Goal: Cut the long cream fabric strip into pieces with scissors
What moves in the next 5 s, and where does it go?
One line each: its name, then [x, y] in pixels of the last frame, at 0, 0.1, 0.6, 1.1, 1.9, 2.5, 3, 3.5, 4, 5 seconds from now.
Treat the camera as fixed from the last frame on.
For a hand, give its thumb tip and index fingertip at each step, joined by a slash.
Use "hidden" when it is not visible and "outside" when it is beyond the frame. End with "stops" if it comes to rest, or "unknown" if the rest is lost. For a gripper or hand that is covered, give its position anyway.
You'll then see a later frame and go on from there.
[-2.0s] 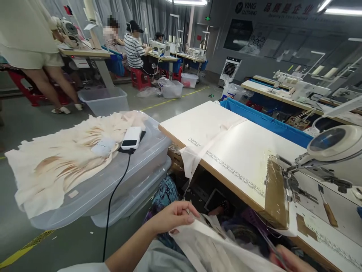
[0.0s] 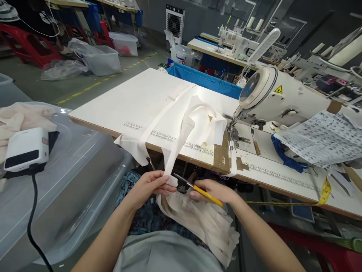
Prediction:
red and yellow handled scissors: [197, 189] [193, 187] [188, 186] [187, 186] [205, 213] [209, 221] [211, 224] [201, 220] [197, 222] [199, 209]
cream fabric piece: [187, 132] [185, 133] [184, 133] [185, 133] [189, 126] [189, 169] [189, 212] [186, 212] [182, 214] [187, 216]
left hand: [171, 177]/[172, 181] [170, 178]/[172, 182] [169, 179]/[167, 187] [171, 180]/[169, 187] [173, 152]/[170, 156] unknown
right hand: [188, 196]/[201, 196] [185, 196]/[199, 194] [181, 195]/[196, 189] [179, 193]/[193, 188] [193, 215]/[205, 218] [196, 223]/[206, 226] [198, 228]/[208, 230] [192, 231]/[207, 227] [186, 230]/[203, 227] [189, 211]/[195, 212]

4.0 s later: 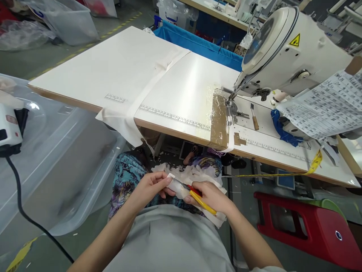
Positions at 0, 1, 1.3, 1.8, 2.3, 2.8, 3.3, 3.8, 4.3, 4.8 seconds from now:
red and yellow handled scissors: [193, 193] [194, 182] [200, 184] [191, 199] [189, 202] [192, 196] [308, 205] [244, 216] [202, 180] [205, 191]
cream fabric piece: [178, 187] [183, 189] [187, 191] [176, 192] [173, 193] [177, 195] [222, 184] [193, 187] [182, 186] [176, 188]
left hand: [175, 177]/[172, 187] [183, 186]/[182, 183] [189, 190]/[186, 195] [179, 179]/[175, 187] [178, 181]/[174, 188] [181, 185]/[178, 191] [159, 172]/[154, 177] [167, 173]/[170, 178] [175, 193]/[175, 184] [175, 180]/[176, 181]
right hand: [183, 201]/[199, 197] [184, 185]/[190, 185] [189, 186]/[193, 186] [183, 202]/[187, 207] [178, 206]/[188, 209] [179, 202]/[186, 201] [282, 193]/[281, 198] [230, 211]/[232, 211] [187, 182]/[191, 177] [193, 194]/[197, 196]

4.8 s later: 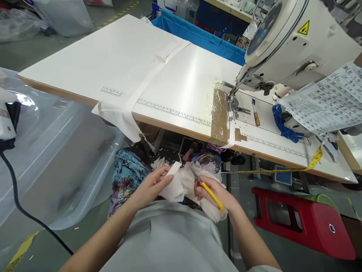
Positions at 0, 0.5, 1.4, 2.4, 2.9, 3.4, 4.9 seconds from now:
red and yellow handled scissors: [205, 187] [191, 187] [189, 188] [190, 188] [180, 182] [273, 129] [198, 168]
long cream fabric strip: [135, 94] [135, 94] [135, 94] [132, 100] [152, 123] [11, 133] [139, 113]
left hand: [175, 175]/[176, 176] [174, 175]/[173, 181] [171, 177]/[168, 184] [151, 136]/[152, 143] [148, 192]/[149, 199] unknown
right hand: [192, 190]/[197, 191] [183, 197]/[196, 195] [180, 196]/[194, 191] [179, 189]/[184, 188] [163, 196]/[170, 184] [230, 148]/[230, 139] [190, 176]/[203, 174]

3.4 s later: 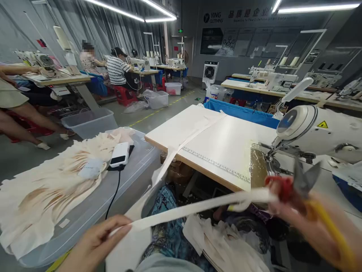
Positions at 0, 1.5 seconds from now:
red and yellow handled scissors: [305, 198] [240, 226]
long cream fabric strip: [164, 170] [202, 164]
right hand: [271, 205]/[271, 198] [232, 233]/[247, 237]

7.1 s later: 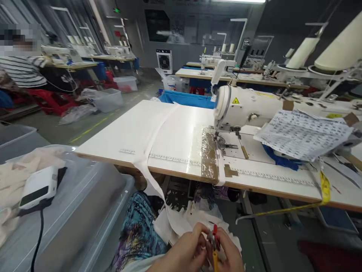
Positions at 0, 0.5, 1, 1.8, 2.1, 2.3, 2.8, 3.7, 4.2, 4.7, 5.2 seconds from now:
red and yellow handled scissors: [214, 246] outside outside [186, 250] [176, 244] [176, 242] [176, 243] [198, 244] [189, 236] [183, 241] [184, 243]
long cream fabric strip: [146, 162] [150, 159] [153, 155] [159, 171] [155, 174] [154, 172] [155, 171] [152, 163] [147, 166] stops
left hand: [211, 255]/[212, 240] [162, 138]/[160, 137] [150, 137]/[153, 143] [156, 234]/[157, 246] [150, 238]/[151, 251] [150, 237]/[150, 250] [153, 236]/[151, 249] [161, 202]/[156, 209] [165, 224]/[168, 226] [161, 227]/[161, 240] [161, 229]/[160, 244]

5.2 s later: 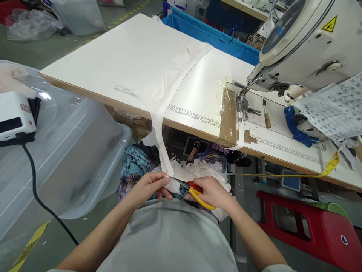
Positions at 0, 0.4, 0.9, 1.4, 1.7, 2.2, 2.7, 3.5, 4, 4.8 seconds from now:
red and yellow handled scissors: [192, 190] [190, 186] [216, 206] [290, 243] [262, 225] [197, 196] [189, 192] [197, 194] [210, 197] [194, 188]
long cream fabric strip: [158, 113] [158, 112] [162, 112] [181, 107] [179, 119] [183, 125] [182, 125] [194, 107] [173, 115] [158, 111]
left hand: [174, 178]/[171, 189] [179, 181]/[175, 187] [180, 93]/[181, 86] [179, 87]/[181, 93] [170, 170]/[167, 174] [172, 183]/[171, 190] [171, 181]/[167, 188] [175, 171]/[179, 166] [166, 156]/[165, 159] [178, 174]/[174, 182]
right hand: [182, 198]/[199, 194] [180, 193]/[195, 190] [205, 202]/[210, 205] [274, 241]/[274, 244] [250, 220]/[256, 223] [190, 206]/[203, 201] [181, 200]/[196, 195] [186, 199]/[201, 198] [199, 201]/[207, 202] [186, 197]/[199, 195]

